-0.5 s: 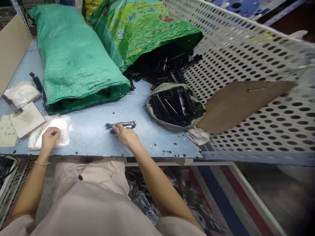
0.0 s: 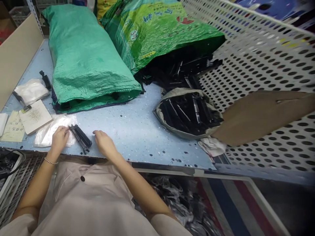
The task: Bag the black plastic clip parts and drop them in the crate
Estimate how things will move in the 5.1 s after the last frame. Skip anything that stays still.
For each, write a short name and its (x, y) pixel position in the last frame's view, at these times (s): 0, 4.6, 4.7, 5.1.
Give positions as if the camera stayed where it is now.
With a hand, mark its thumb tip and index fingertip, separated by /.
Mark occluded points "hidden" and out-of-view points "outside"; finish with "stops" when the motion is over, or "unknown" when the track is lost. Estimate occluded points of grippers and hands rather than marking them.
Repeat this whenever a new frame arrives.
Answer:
left hand: (68, 131)/(70, 129) (86, 106)/(89, 101) (86, 113)/(91, 105) (100, 132)/(97, 120)

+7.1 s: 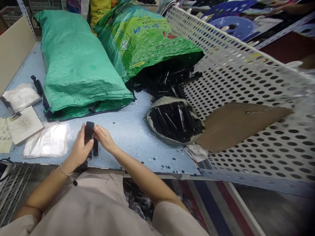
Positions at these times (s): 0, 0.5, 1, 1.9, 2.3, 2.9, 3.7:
black plastic clip pair: (89, 133) (89, 137) (81, 139) (91, 152) stops
black plastic clip pair: hidden hidden hidden (88, 131) (96, 138) (104, 146) (104, 146)
left hand: (93, 139)/(85, 123) (92, 134)/(89, 124) (81, 134)/(79, 126) (91, 136)/(81, 120) unknown
right hand: (95, 126)/(95, 134) (95, 129)/(97, 131) (90, 122)/(90, 123) (93, 124)/(92, 132) (82, 140)/(86, 144) (66, 127)/(68, 123) (80, 143)/(83, 146)

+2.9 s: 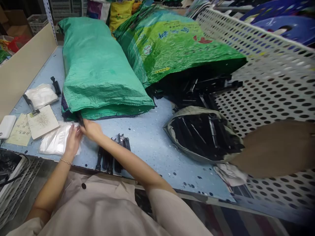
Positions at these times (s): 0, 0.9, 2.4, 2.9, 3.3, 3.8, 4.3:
black plastic clip pair: (80, 121) hidden (102, 155) (105, 154) (103, 149) stops
black plastic clip pair: hidden hidden (96, 131) (90, 145) (96, 142) (86, 134) (78, 129)
right hand: (81, 128)/(82, 124) (94, 146)/(96, 149) (104, 127)/(102, 133) (103, 150)/(105, 150) (100, 158)/(101, 143) (90, 145)/(87, 142) (80, 136)/(77, 136)

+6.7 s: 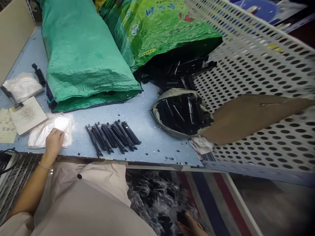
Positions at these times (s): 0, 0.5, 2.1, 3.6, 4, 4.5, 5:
black plastic clip pair: (106, 138) (106, 138) (106, 138) (72, 125) (71, 141) hidden hidden
left hand: (64, 134)/(64, 135) (56, 133)/(59, 132) (63, 133)/(63, 136) (52, 135)/(56, 132) (63, 144)/(67, 131) (69, 137)/(66, 133) (60, 131)/(60, 132)
right hand: (183, 203)/(178, 208) (102, 143)/(103, 142) unknown

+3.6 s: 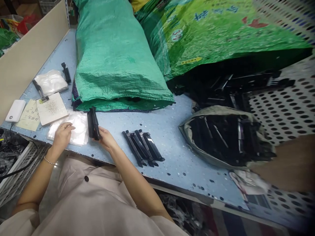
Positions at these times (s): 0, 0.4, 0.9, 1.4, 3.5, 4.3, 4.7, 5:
black plastic clip pair: (152, 147) (152, 147) (152, 147) (152, 147) (152, 147) (90, 129) (81, 126) (91, 123)
black plastic clip pair: (94, 125) (91, 140) hidden hidden hidden hidden hidden hidden
left hand: (71, 130)/(74, 128) (80, 141)/(87, 129) (85, 135)/(83, 131) (78, 128)/(77, 128) (79, 128)/(78, 130) (78, 128)/(75, 129) (76, 129)/(70, 127) (66, 130)/(70, 127)
right hand: (93, 128)/(93, 130) (89, 142)/(88, 133) unknown

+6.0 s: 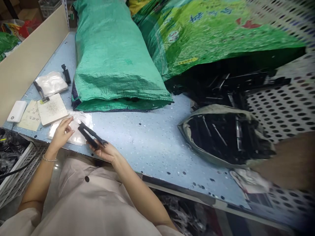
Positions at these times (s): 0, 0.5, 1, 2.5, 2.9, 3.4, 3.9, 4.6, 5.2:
bunch of black plastic clips: hidden hidden hidden hidden hidden (117, 100) (128, 134) (112, 138) (112, 141)
left hand: (73, 130)/(74, 117) (67, 130)/(73, 127) (69, 129)/(75, 123) (92, 115)/(97, 111) (102, 77)/(95, 82) (111, 93)/(101, 96) (133, 123)/(136, 121) unknown

